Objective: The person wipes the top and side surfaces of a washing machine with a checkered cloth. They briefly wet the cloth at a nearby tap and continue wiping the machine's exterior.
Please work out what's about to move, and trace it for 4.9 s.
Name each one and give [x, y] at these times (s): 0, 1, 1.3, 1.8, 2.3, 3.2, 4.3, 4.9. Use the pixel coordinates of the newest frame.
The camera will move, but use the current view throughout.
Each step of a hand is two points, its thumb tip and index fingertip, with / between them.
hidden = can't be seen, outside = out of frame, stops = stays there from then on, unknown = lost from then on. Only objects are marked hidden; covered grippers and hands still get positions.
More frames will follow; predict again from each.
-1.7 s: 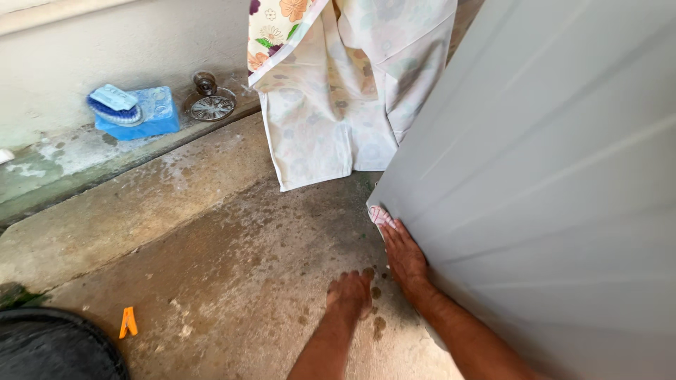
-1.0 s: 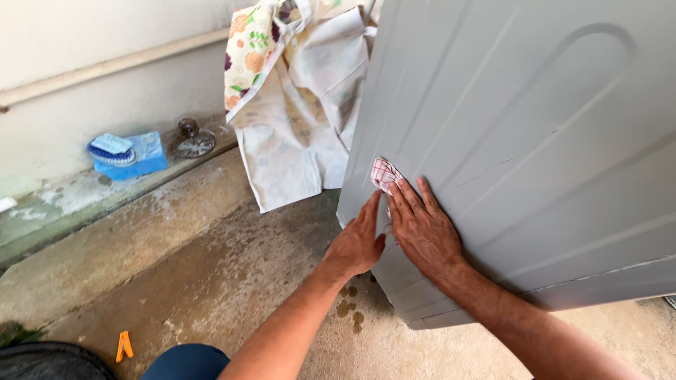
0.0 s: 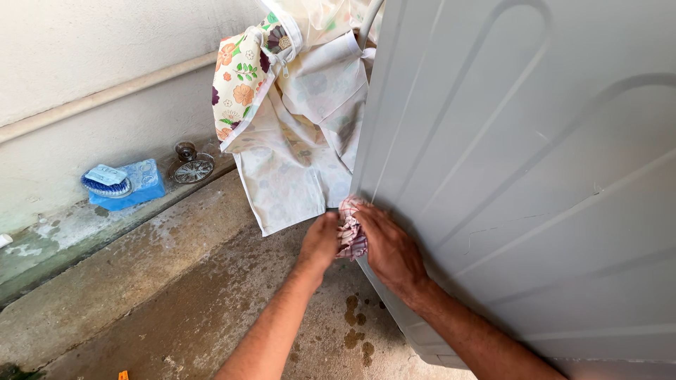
red and white checkered cloth: [351, 229] [348, 230] [354, 239] [355, 208] [387, 170] [386, 172] [387, 217] [382, 218]
left hand: [333, 219]/[344, 221] [331, 198]/[331, 189] [332, 195]/[328, 183] [361, 206]/[350, 186] [430, 172]/[385, 130] [405, 190]/[382, 150] [407, 246]/[393, 217] [400, 232]/[390, 218]
right hand: [371, 227]/[358, 211] [357, 233]/[362, 225] [355, 229]/[347, 227] [368, 217]/[345, 215] [372, 250]/[367, 240] [374, 262]/[378, 264] [378, 309]/[387, 313] [377, 317]/[385, 306]

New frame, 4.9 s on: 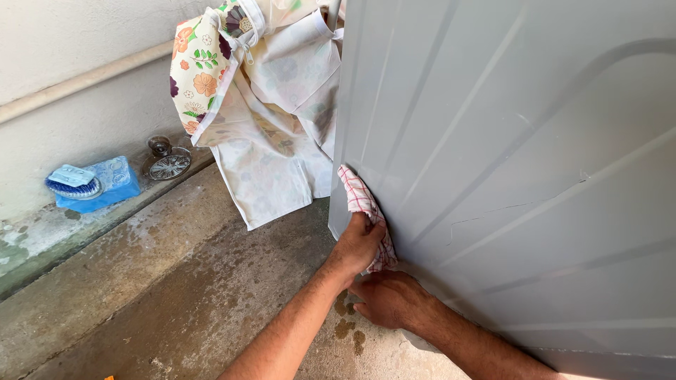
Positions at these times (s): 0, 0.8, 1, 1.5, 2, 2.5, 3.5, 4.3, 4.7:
red and white checkered cloth: [363, 208] [359, 206] [359, 202] [354, 195] [356, 190] [347, 184] [347, 157] [355, 176] [346, 169]
left hand: [381, 223]/[372, 207] [373, 221]/[370, 220] [367, 218]/[367, 205] [364, 210]/[359, 198] [358, 214]/[357, 189] [359, 202]/[360, 191] [365, 177]/[353, 154] [361, 198]/[353, 170] [351, 187]/[361, 192]
right hand: [358, 311]/[367, 298] [360, 306]/[370, 296] [361, 288]/[375, 284] [360, 279]/[368, 280] [360, 277]/[369, 279] [358, 286]/[366, 287] [355, 299]/[377, 292] [362, 248]/[361, 227] [355, 250]/[365, 200]

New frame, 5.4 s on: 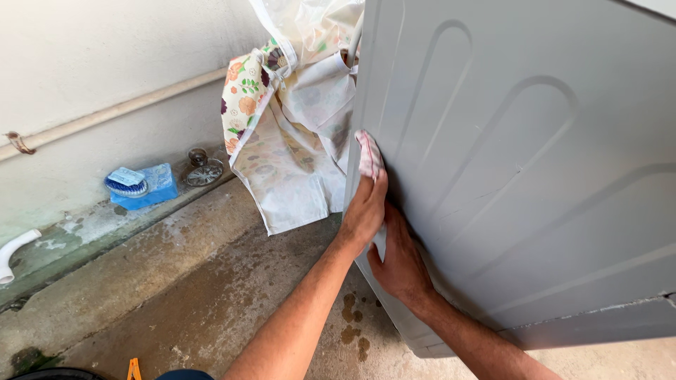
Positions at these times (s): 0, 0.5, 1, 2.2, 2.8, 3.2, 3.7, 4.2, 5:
red and white checkered cloth: [369, 158] [365, 179] [364, 188] [357, 166] [355, 191] [348, 203] [354, 244] [356, 195] [371, 206]
left hand: [381, 173]/[364, 148] [374, 186]/[373, 182] [371, 197]/[379, 202] [366, 168]/[348, 144] [360, 197]/[372, 202] [352, 207]/[355, 212] [354, 238]/[370, 247] [354, 194]/[368, 200] [365, 220]/[379, 219]
right hand: [370, 246]/[385, 200] [370, 244]/[387, 190] [380, 235]/[384, 198] [374, 232]/[378, 198] [377, 234]/[376, 203] [372, 251]/[368, 223] [367, 250]/[361, 225] [369, 233]/[367, 203] [382, 233]/[382, 202]

